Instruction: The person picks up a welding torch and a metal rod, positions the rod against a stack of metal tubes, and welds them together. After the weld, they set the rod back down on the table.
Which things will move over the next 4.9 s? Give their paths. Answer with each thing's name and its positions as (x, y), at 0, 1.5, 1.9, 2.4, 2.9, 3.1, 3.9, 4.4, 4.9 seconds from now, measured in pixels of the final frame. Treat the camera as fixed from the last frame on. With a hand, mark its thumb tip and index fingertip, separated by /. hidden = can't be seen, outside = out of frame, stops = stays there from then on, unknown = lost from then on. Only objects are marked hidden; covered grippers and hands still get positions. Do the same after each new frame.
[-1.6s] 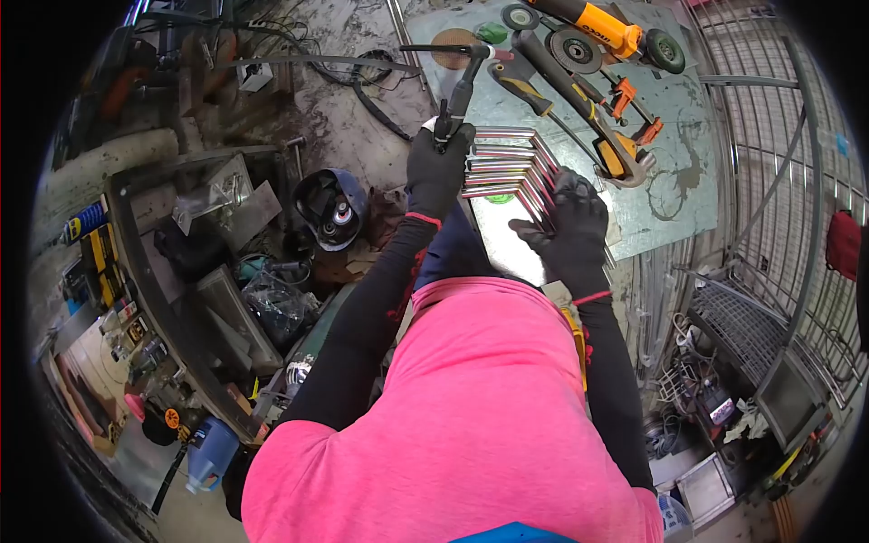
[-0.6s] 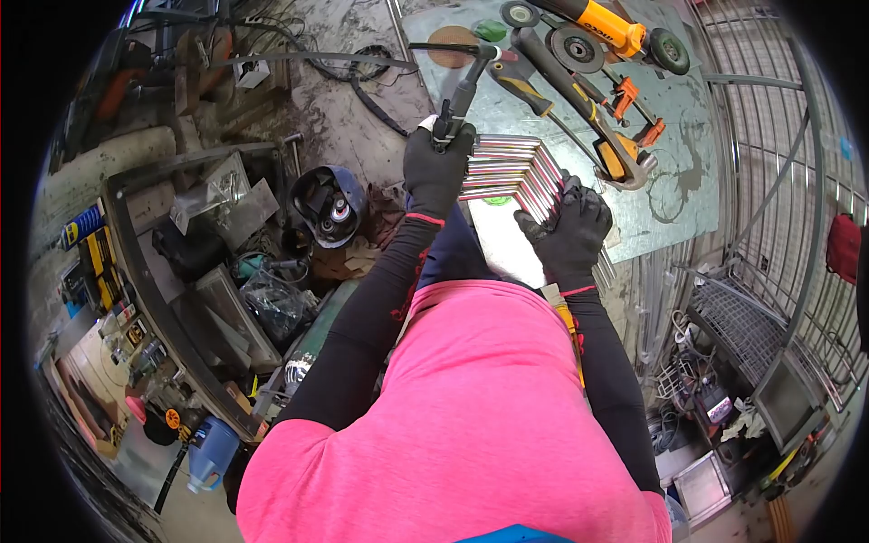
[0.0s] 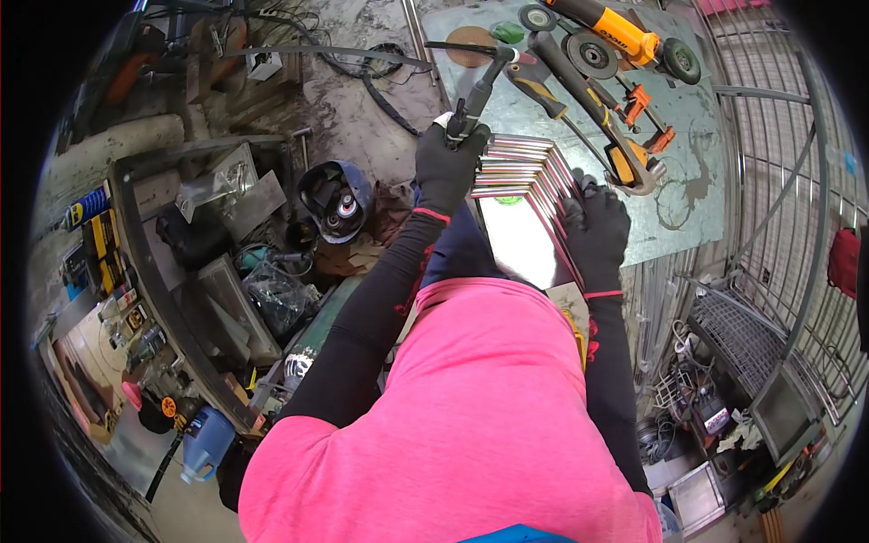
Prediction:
right hand: (563, 203)/(587, 180) (586, 202)/(598, 178) (592, 202)/(599, 179) (551, 223)/(573, 196) (533, 223)/(571, 197) (535, 222)/(572, 195) (531, 211)/(575, 178) stops

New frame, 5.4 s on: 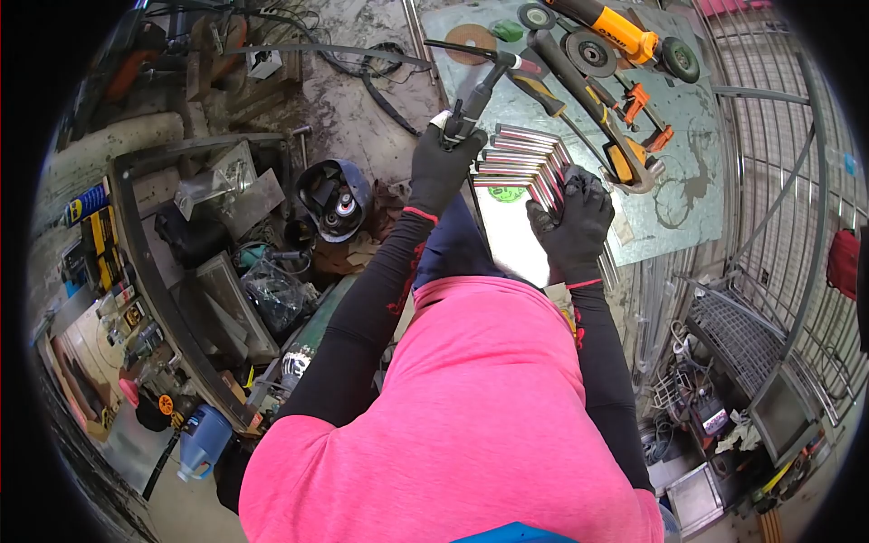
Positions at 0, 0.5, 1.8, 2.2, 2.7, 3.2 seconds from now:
TIG welding torch: (477, 99) (475, 100) (479, 99) (481, 100) (432, 136) (436, 249)
stack of bent steel tubes: (546, 171) (562, 161) (570, 190) stops
bent steel tube: hidden hidden hidden (607, 197) (632, 141) (581, 203)
left hand: (480, 135)/(468, 128) (481, 137)/(467, 125) (483, 137)/(467, 121) (483, 140)/(468, 123) (424, 181)/(426, 171) (424, 288)/(424, 259)
right hand: (533, 202)/(571, 168) (555, 197)/(590, 170) (622, 275)/(613, 269) (663, 285)/(656, 278) (692, 124)/(681, 113) (663, 145)/(653, 135)

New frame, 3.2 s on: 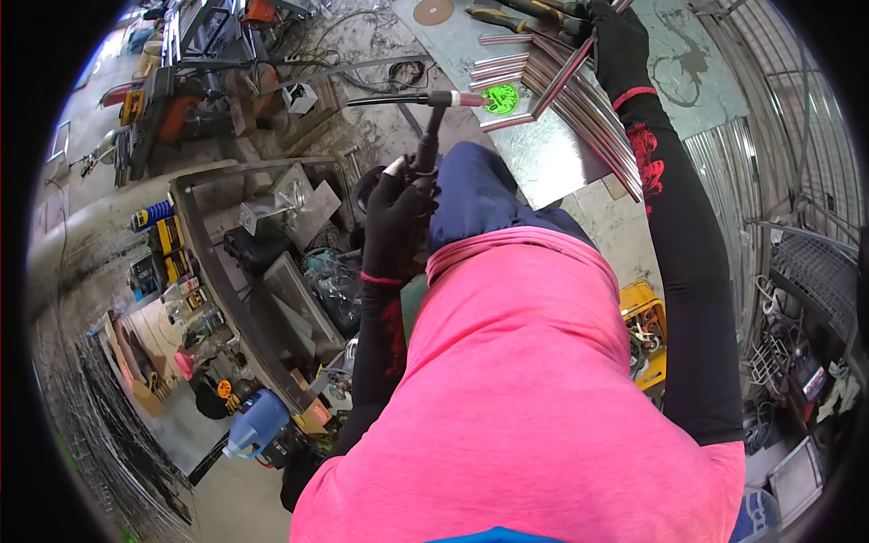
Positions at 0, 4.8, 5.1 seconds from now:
TIG welding torch: (428, 147) (475, 143) (473, 147)
bent steel tube: (559, 81) (558, 108) (574, 115)
left hand: (422, 181)/(424, 164) (461, 171)/(456, 152) (462, 174)/(461, 168)
right hand: outside (666, 8)/(653, 12) (684, 38)/(661, 26)

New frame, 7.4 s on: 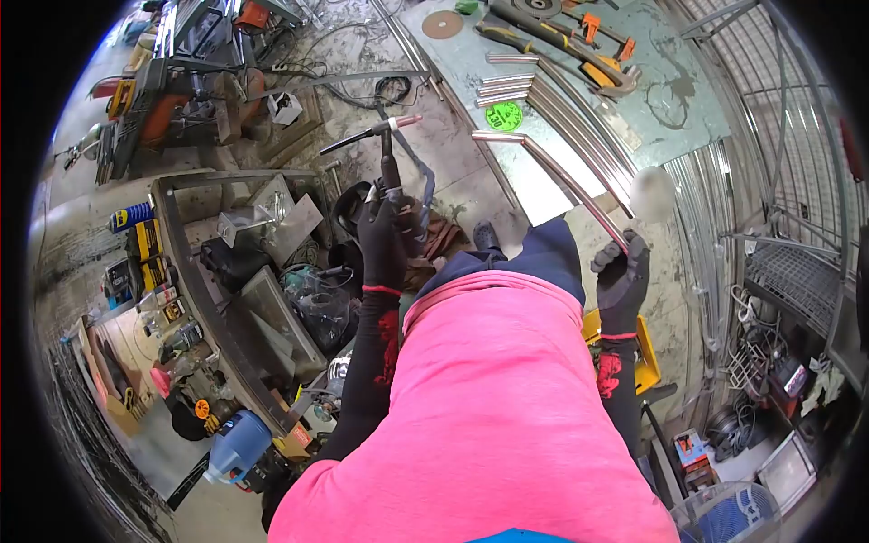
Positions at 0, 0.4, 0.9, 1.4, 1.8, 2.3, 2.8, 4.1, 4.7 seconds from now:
TIG welding torch: (390, 167) (431, 117) (441, 78) (447, 73) (460, 79) (466, 77) (467, 80) (470, 84) (464, 87)
bent steel tube: (563, 176) (562, 151) (556, 143) (559, 148) (570, 150) (511, 104) (510, 120) (577, 155) (562, 156)
left hand: (394, 192)/(402, 193) (435, 143)/(444, 145) (444, 95)/(460, 100) (449, 92)/(463, 98) (458, 97)/(471, 101) (462, 96)/(471, 97) (467, 97)/(470, 99) (462, 103)/(473, 102) (460, 109)/(470, 107)
right hand: (645, 239)/(627, 231) (635, 219)/(627, 221) (626, 207)/(617, 197) (628, 214)/(623, 214) (666, 218)/(653, 218) (583, 196)/(571, 172) (557, 251)/(543, 228) (632, 230)/(638, 207) (629, 232)/(639, 219)

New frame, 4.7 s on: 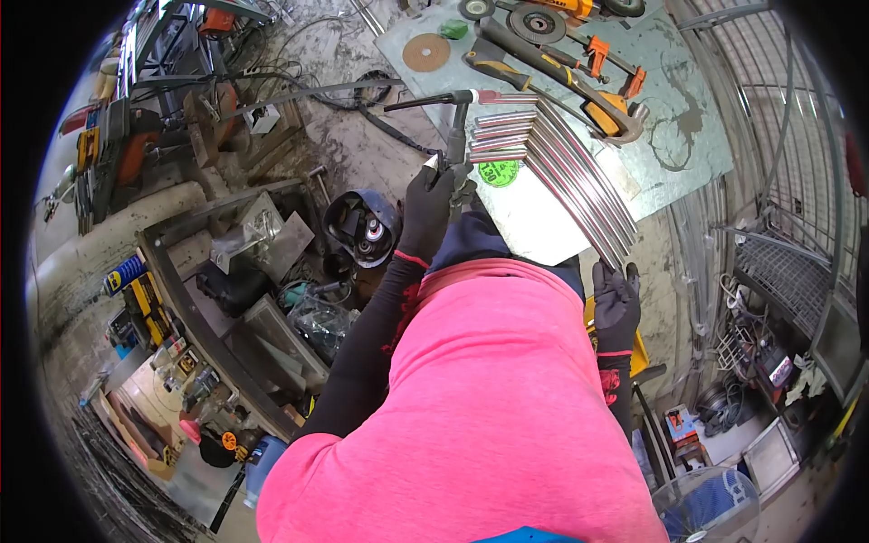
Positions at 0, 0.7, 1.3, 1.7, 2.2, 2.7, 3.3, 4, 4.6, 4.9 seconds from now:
right hand: (618, 278)/(630, 260) (618, 272)/(626, 255) (628, 277)/(622, 265) (623, 274)/(625, 261) (608, 267)/(619, 255) (603, 266)/(612, 260) (603, 268)/(615, 253) (603, 270)/(615, 253) (604, 265)/(612, 257) (608, 265)/(616, 255)

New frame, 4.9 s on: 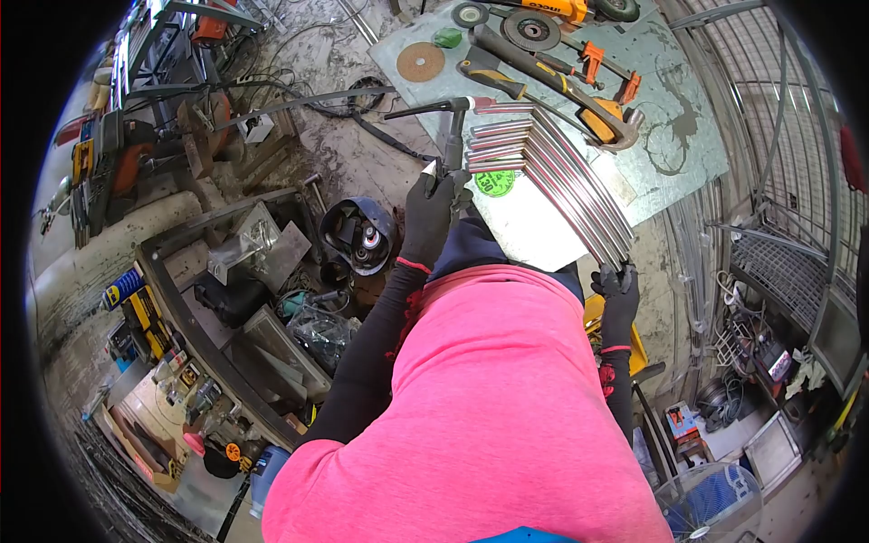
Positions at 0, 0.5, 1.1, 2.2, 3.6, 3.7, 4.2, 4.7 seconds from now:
TIG welding torch: (452, 147) (453, 147) (453, 146) (454, 146) (458, 178) (455, 185) (463, 206) (468, 214)
bent steel tube: (554, 200) (555, 201) (553, 201) (563, 207) (570, 140) (565, 142) (553, 137) (552, 146)
left hand: (456, 174)/(461, 171) (454, 173)/(460, 170) (455, 174)/(461, 170) (454, 173)/(461, 170) (441, 213)/(431, 182) (441, 219)/(430, 191) (464, 239)/(466, 242) (470, 249)/(470, 245)
right hand: (606, 270)/(613, 260) (641, 274)/(635, 261) (651, 281)/(627, 266) (640, 287)/(647, 275) (649, 72)/(648, 59) (646, 63)/(635, 51) (662, 47)/(619, 31) (633, 45)/(599, 24)

